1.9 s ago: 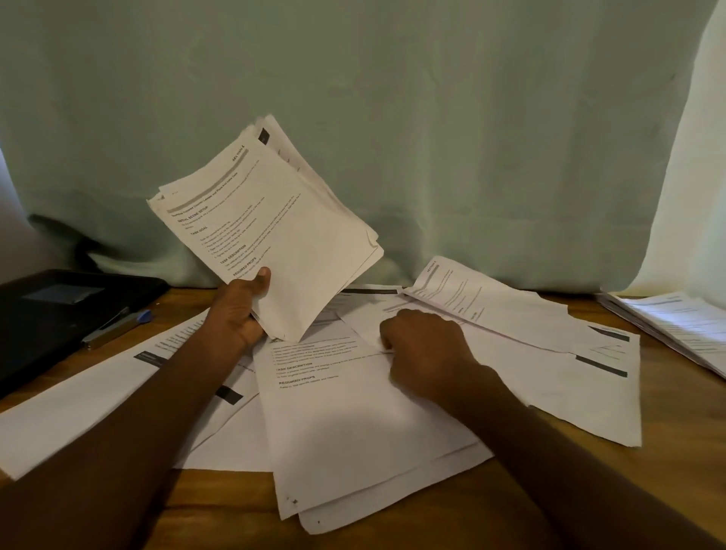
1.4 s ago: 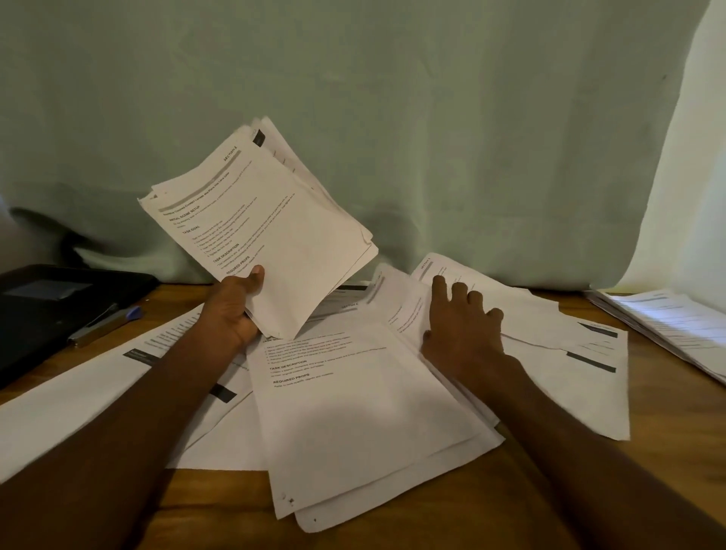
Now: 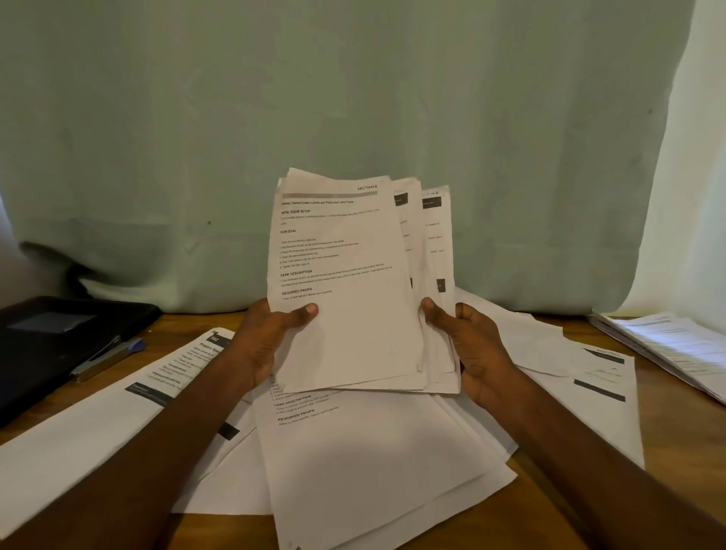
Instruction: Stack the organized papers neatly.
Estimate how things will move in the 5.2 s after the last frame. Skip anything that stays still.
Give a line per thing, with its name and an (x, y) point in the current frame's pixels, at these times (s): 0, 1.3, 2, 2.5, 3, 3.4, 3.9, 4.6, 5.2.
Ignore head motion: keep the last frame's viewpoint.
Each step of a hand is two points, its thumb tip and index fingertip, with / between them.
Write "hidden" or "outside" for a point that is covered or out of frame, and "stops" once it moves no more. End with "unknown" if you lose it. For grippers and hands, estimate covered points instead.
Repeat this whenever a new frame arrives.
stack of printed papers: (354, 286) (299, 221) (208, 254) (210, 251) (211, 254) (214, 251) (205, 249) (199, 250) (214, 241)
printed white sheet: (369, 454) (369, 454) (404, 416) (403, 400) (447, 408) (449, 402) (459, 406) (432, 423) (432, 423)
printed white sheet: (437, 510) (437, 510) (389, 516) (392, 504) (424, 511) (422, 502) (441, 482) (473, 504) (473, 504)
left hand: (316, 309)/(310, 284) (291, 279)/(275, 266) (224, 299)/(221, 294) (226, 304)/(219, 296) (224, 306)/(218, 297) (226, 305)/(220, 294) (218, 304)/(212, 291) (218, 301)/(213, 291) (226, 297)/(218, 282)
right hand: (420, 303)/(426, 317) (375, 336)/(407, 294) (362, 384)/(366, 371) (295, 404)/(282, 374) (319, 383)/(324, 374) (290, 402)/(314, 359) (331, 357)/(341, 353) (368, 362)/(352, 311) (277, 411)/(338, 402)

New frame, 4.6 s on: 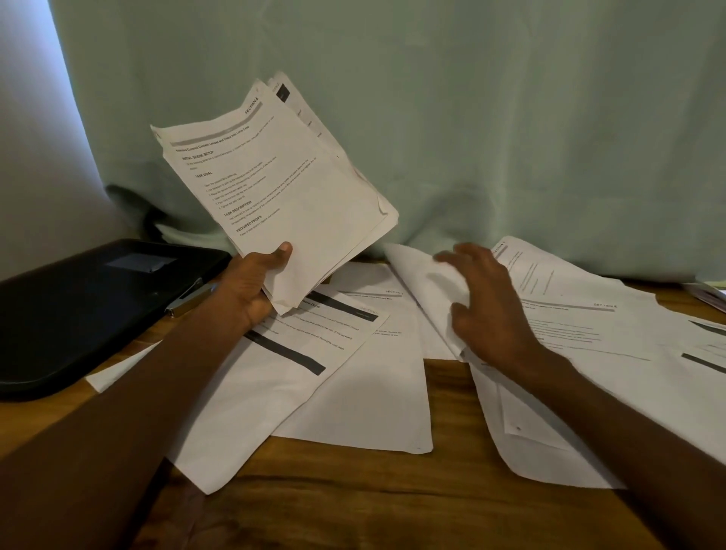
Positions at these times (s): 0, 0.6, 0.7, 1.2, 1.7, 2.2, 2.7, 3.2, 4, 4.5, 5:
stack of printed papers: (276, 195) (292, 185) (294, 188) (289, 184) (288, 166) (349, 195) (356, 208) (383, 225) (401, 252) (369, 242) (390, 224)
printed white sheet: (374, 380) (374, 380) (365, 389) (383, 353) (476, 183) (486, 208) (486, 214) hidden hidden hidden hidden
printed white sheet: (584, 369) (584, 369) (584, 369) (584, 369) (584, 369) (584, 369) (584, 369) (584, 369) (584, 369) (586, 393) (534, 378)
printed white sheet: (544, 460) (544, 460) (544, 460) (544, 460) (544, 460) (544, 460) (544, 460) (544, 460) (544, 460) (579, 469) (518, 442)
left hand: (295, 248)/(287, 238) (304, 244)/(294, 229) (306, 244)/(295, 230) (302, 241)/(292, 226) (303, 234)/(294, 209) (329, 254)/(320, 230) (329, 258)/(319, 236) (347, 268)/(340, 238) (371, 276)/(368, 235) (355, 267)/(343, 232) (376, 256)/(363, 222)
right hand: (447, 318)/(433, 264) (365, 357)/(425, 353) (361, 359)/(416, 353) (400, 305)/(408, 293) (536, 213)/(537, 203) (507, 238)/(512, 219) (492, 244)/(495, 225) (491, 233)/(458, 230) (466, 241)/(465, 224) (495, 321)/(509, 305) (491, 318)/(507, 284)

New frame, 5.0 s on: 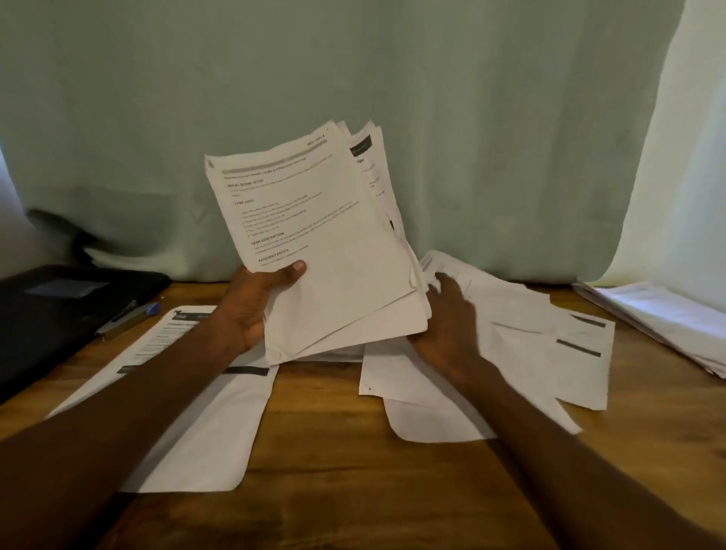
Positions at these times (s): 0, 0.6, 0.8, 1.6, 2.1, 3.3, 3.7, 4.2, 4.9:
stack of printed papers: (318, 240) (341, 240) (336, 242) (390, 248) (393, 248) (406, 241) (442, 208) (453, 304) (456, 260)
printed white sheet: (437, 363) (399, 360) (394, 362) (397, 384) stops
printed white sheet: (437, 424) (392, 397) (376, 395) (369, 405) stops
left hand: (305, 269)/(294, 240) (336, 278)/(321, 245) (329, 279)/(313, 248) (344, 269)/(341, 240) (326, 259)/(331, 231) (359, 257)/(348, 246) (380, 233)/(377, 217) (395, 369)/(380, 319) (398, 391)/(364, 342)
right hand: (410, 319)/(424, 289) (444, 334)/(459, 341) (447, 308)/(459, 325) (431, 280)/(433, 255) (442, 258)/(438, 242) (423, 268)/(430, 247) (467, 231)/(470, 215) (503, 352)/(503, 321) (505, 394)/(501, 355)

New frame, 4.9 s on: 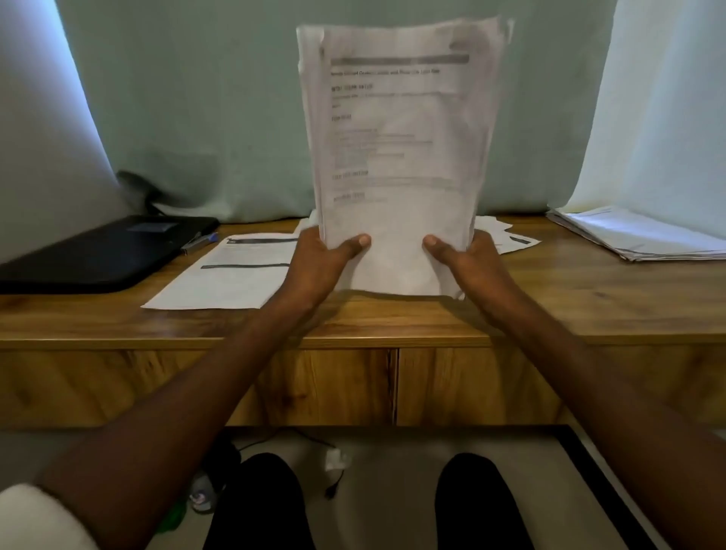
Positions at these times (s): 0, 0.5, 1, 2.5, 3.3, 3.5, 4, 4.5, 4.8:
stack of printed papers: (399, 164) (406, 187) (436, 168) (405, 158) (381, 192) (386, 180) (381, 161) (383, 173) (385, 179)
left hand: (368, 242)/(351, 224) (367, 275)/(353, 253) (357, 250)/(356, 238) (347, 192)/(347, 196) (351, 199)/(356, 183) (359, 180)/(358, 166) (359, 178)/(354, 166) (367, 206)/(359, 187) (362, 196)/(364, 180)
right hand: (428, 239)/(435, 227) (430, 257)/(443, 242) (443, 238)/(454, 223) (411, 198)/(413, 197) (412, 193)/(401, 184) (408, 191)/(407, 175) (399, 196)/(406, 185) (397, 205)/(404, 193) (406, 198)/(405, 185)

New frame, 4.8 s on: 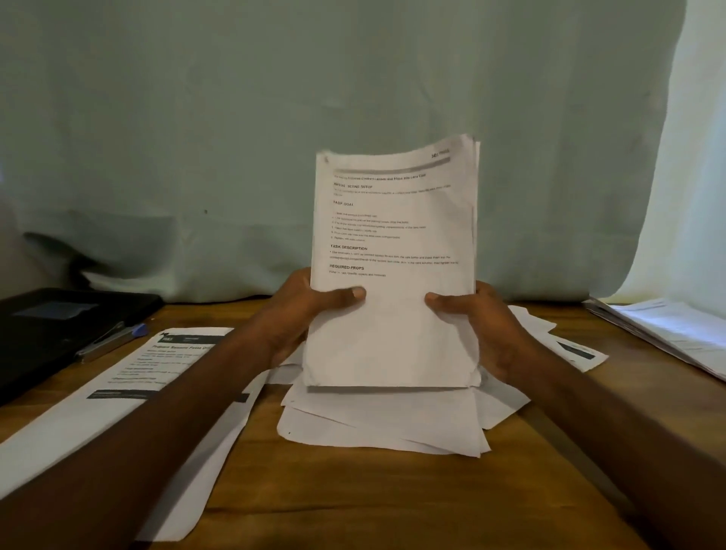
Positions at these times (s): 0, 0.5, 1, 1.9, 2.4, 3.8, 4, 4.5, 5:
stack of printed papers: (394, 266) (394, 334) (383, 373) (387, 371) (386, 373) (395, 245) (392, 261) (447, 224) outside
left hand: (359, 292)/(362, 266) (349, 300)/(361, 282) (300, 269)/(311, 279) (297, 260)/(298, 275) (287, 256)/(295, 271) (355, 294)/(343, 277) (354, 306)/(341, 289) (389, 309)/(387, 303) (675, 333)/(662, 318)
right hand: (425, 296)/(422, 276) (434, 294)/(416, 277) (412, 323)/(394, 305) (411, 321)/(395, 301) (411, 322)/(395, 304) (421, 292)/(428, 277) (415, 306)/(421, 293) (497, 267)/(501, 261) outside

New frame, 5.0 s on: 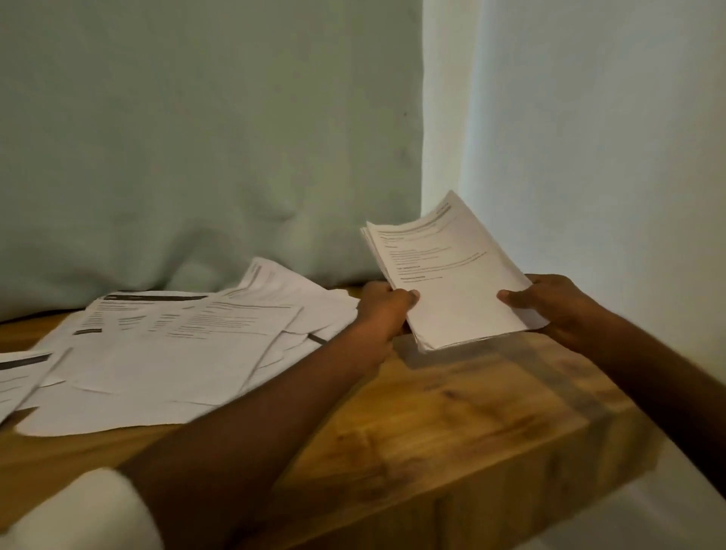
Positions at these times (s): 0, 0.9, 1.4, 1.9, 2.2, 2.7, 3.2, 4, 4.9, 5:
stack of printed papers: (451, 276) (486, 306) (482, 309) (483, 309) (476, 311) (478, 311) (474, 308) (450, 288) stops
left hand: (408, 296)/(406, 287) (460, 311)/(446, 305) (444, 305)/(438, 305) (439, 296)/(427, 292) (441, 300)/(426, 294) (462, 305)/(436, 297) (471, 311)/(449, 304) (436, 314)/(434, 289) (138, 321)/(128, 325) (132, 313)/(122, 322)
right hand: (492, 297)/(498, 289) (547, 309)/(555, 290) (541, 307)/(550, 285) (541, 308)/(547, 288) (537, 306)/(544, 292) (565, 304)/(574, 286) (575, 311)/(582, 299) (497, 301)/(494, 293) (162, 347)/(164, 349) (148, 365)/(156, 366)

